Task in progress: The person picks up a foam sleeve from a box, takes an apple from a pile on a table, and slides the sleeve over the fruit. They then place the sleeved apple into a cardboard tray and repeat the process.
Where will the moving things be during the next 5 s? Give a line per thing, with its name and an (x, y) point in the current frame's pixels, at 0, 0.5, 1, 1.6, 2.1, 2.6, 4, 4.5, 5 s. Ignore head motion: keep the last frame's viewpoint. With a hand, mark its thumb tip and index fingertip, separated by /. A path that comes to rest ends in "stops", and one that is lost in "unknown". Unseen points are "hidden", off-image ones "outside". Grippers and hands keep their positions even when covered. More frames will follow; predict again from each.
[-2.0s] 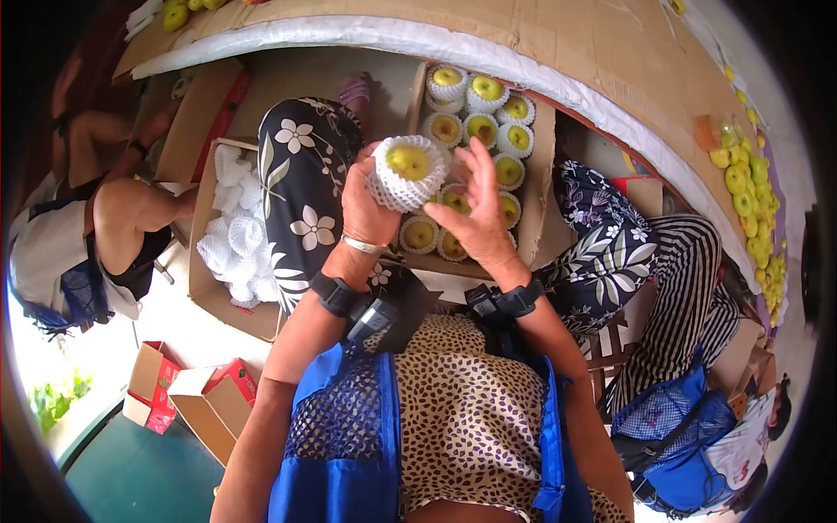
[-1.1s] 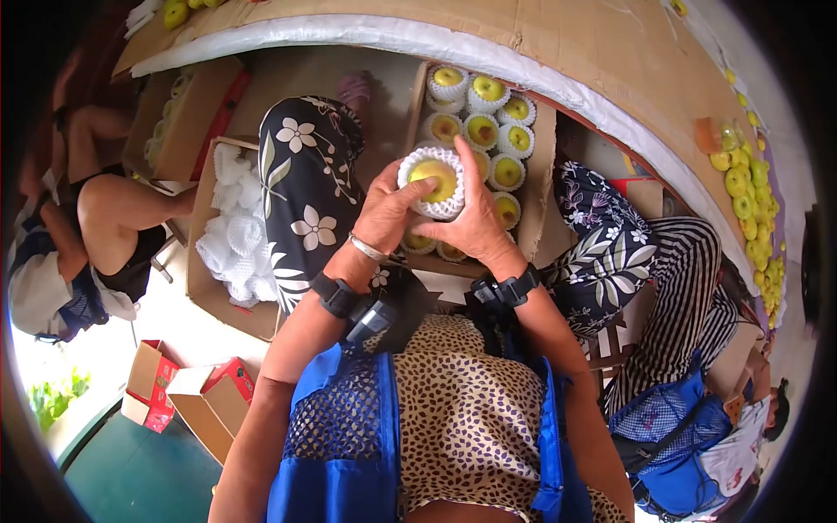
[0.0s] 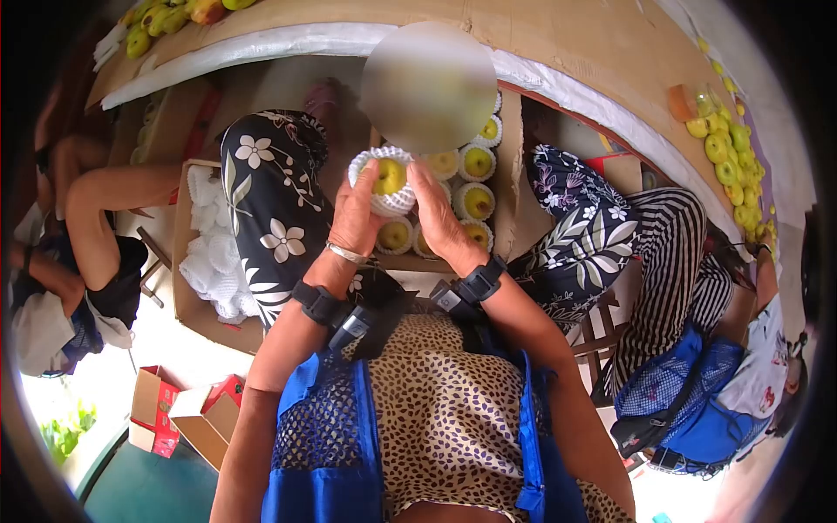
apple in white foam sleeve: (386, 179) (399, 163) (396, 173) (382, 168) (395, 163) (495, 94) (489, 91) (485, 97) (485, 98)
left hand: (370, 162)/(386, 158) (373, 158)/(390, 151) (388, 165)/(386, 151) (366, 159)/(370, 150) (384, 154)/(377, 150) (383, 168)/(385, 162) (409, 185)/(415, 183) (414, 187)/(418, 184) (416, 191)/(419, 188)
right hand: (415, 165)/(398, 158) (413, 171)/(406, 166) (412, 175)/(403, 175) (388, 186)/(392, 169) (408, 164)/(399, 163) (499, 89)/(509, 106) (482, 104)/(490, 99) (489, 95)/(494, 99) (483, 101)/(493, 103)

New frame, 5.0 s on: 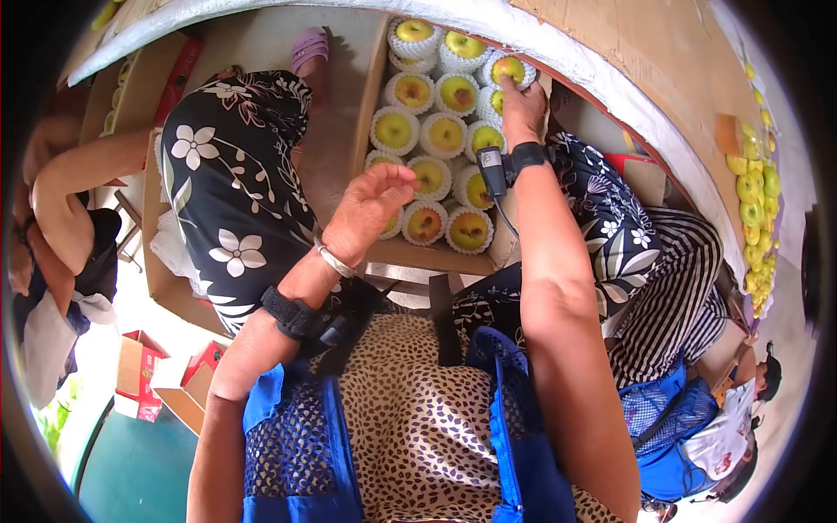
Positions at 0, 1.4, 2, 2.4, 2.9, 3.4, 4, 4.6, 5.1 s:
white foam net sleeve: hidden hidden hidden hidden hidden hidden (153, 254) (376, 221) (398, 229)
left hand: (410, 186)/(415, 179) (410, 190)/(416, 180) (410, 191)/(416, 180) (406, 191)/(410, 181) (268, 163)/(289, 131) (237, 242)/(230, 228) (145, 265)/(146, 269) (365, 204)/(374, 188) (424, 189)/(395, 207)
right hand: (504, 74)/(515, 77) (507, 71)/(519, 53) (510, 75)/(522, 53) (516, 76)/(529, 53) (501, 130)/(534, 107) (351, 245)/(349, 215) (351, 235)/(351, 209) (397, 204)/(393, 197) (507, 95)/(521, 76)

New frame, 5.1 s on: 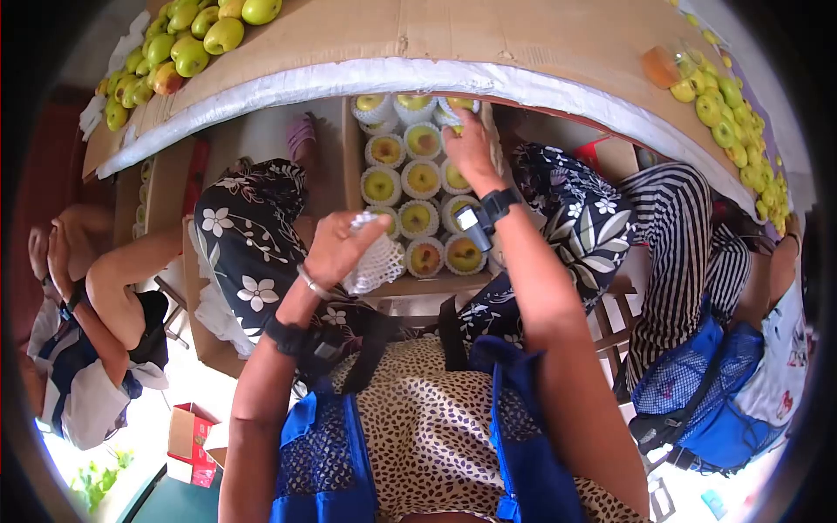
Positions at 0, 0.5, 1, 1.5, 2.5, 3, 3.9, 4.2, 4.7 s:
white foam net sleeve: (374, 258) (395, 236) hidden hidden hidden (387, 200) (362, 265) (364, 262) (394, 227)
left hand: (383, 222)/(370, 242) (394, 207)/(393, 196) (458, 126)/(459, 117) (458, 136)/(459, 126) (457, 120)/(454, 110) (365, 166)/(374, 171) (359, 246)/(353, 237) (364, 237)/(361, 230) (350, 234)/(347, 225)
right hand: (446, 128)/(454, 108) (460, 104)/(459, 96) (460, 111)/(467, 105) (456, 126)/(456, 120) (460, 114)/(462, 105) (403, 201)/(399, 189) (384, 239)/(372, 253) (385, 249)/(377, 254) (428, 207)/(425, 205)

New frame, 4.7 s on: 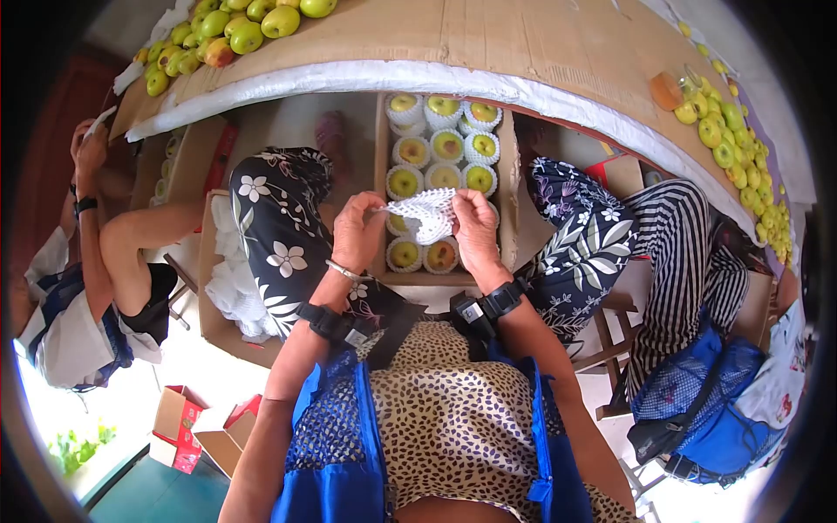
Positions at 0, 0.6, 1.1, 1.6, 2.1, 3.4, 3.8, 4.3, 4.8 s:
white foam net sleeve: (424, 213) (413, 196) (407, 203) (413, 211) (419, 196) (420, 199) (424, 195) (407, 202) (385, 203)
left hand: (382, 215)/(380, 207) (407, 216)/(407, 209) (389, 204)/(397, 195) (371, 195)/(368, 188) (406, 209)/(409, 201) (399, 204)/(396, 186) (403, 211)/(368, 162) (413, 225)/(393, 181) (409, 227)/(410, 209)
right hand: (456, 198)/(453, 197) (437, 207)/(437, 200) (415, 218)/(422, 202) (444, 198)/(445, 192) (454, 194)/(455, 188) (443, 199)/(446, 194) (451, 197)/(453, 195) (469, 185)/(469, 173) (422, 173)/(441, 131)

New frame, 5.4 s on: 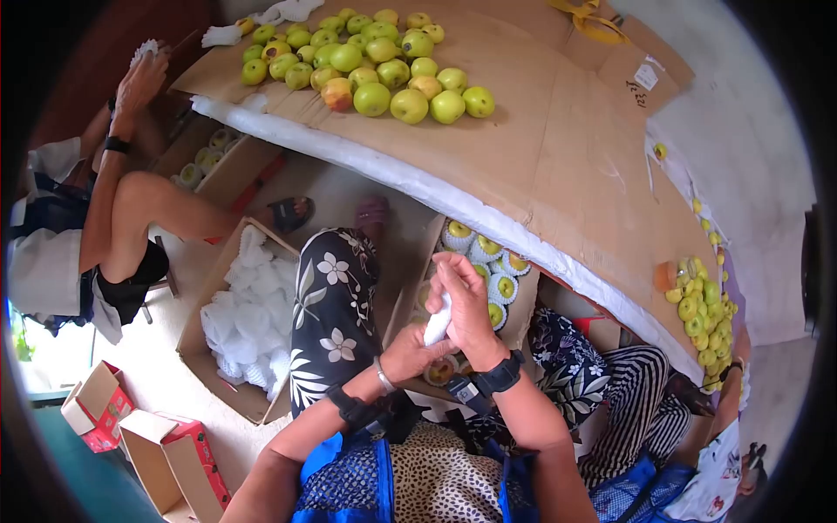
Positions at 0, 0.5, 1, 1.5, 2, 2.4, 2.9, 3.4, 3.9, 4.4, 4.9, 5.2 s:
white foam net sleeve: (438, 320) (395, 290) (410, 275) (428, 296) (420, 295) (443, 321) (441, 346) (453, 335) (448, 328) (451, 329) (457, 328) (448, 320)
yellow-green apple: (479, 102) (479, 102) (479, 102) (489, 121) (532, 245) (529, 330) (499, 358) (490, 342) (464, 349) (458, 350) (465, 343) (451, 336)
left hand: (454, 346)/(455, 343) (421, 304)/(420, 304) (403, 308)/(401, 292) (414, 312)/(402, 300) (428, 320)/(414, 316) (417, 333)/(413, 328) (406, 338)/(416, 325) (414, 326)/(419, 307) (440, 336)/(437, 337) (443, 339)/(442, 335) (455, 359)/(446, 345) (449, 343)/(432, 307)
right hand: (442, 264)/(434, 260) (382, 215)/(372, 220) (494, 95)/(508, 97) (487, 123)/(493, 123) (514, 266)/(550, 224) (531, 338)/(530, 306) (515, 359)/(487, 336) (498, 346)/(488, 326) (461, 360)/(467, 332) (444, 367)/(463, 332) (453, 349)/(480, 323) (459, 351)/(471, 325)

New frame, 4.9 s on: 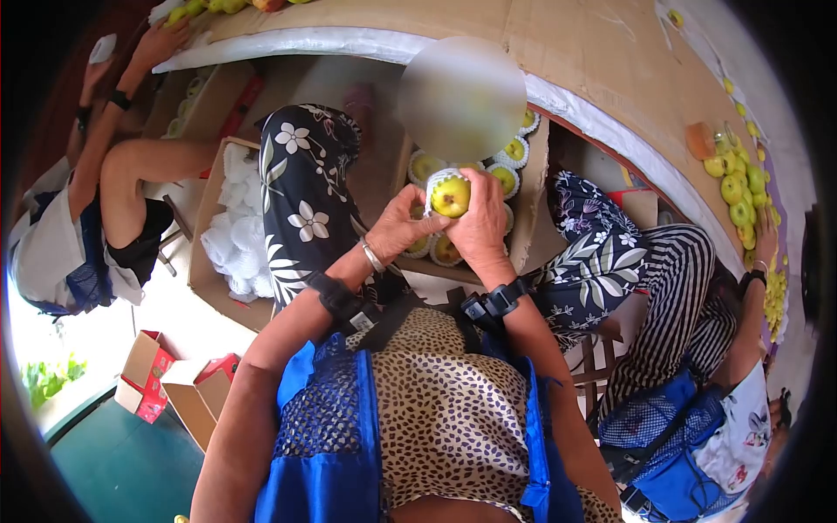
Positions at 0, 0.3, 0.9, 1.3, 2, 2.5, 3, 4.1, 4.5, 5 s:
white foam net sleeve: (441, 182) (425, 172) (428, 180) (421, 181) (424, 189) (449, 175) (447, 187) (412, 205) (406, 201) (403, 188)
yellow-green apple: (450, 196) (428, 187) (430, 198) (419, 192) (422, 193) (448, 179) (446, 185) (407, 202) (397, 198) (387, 190)
left hand: (443, 219)/(432, 205) (429, 198)/(407, 160) (435, 216)/(428, 164) (426, 208)/(410, 154) (420, 207)/(406, 169) (423, 205)/(426, 175) (446, 237)/(451, 223) (385, 170)/(412, 166) (373, 166)/(402, 157) (382, 178)/(390, 158)
right hand: (442, 208)/(465, 171) (443, 207)/(454, 174) (458, 195)/(455, 188) (438, 205)/(435, 198) (422, 220)/(443, 171) (441, 204)/(474, 166) (446, 202)/(466, 173) (412, 215)/(438, 161) (410, 207)/(413, 178) (416, 207)/(423, 174)

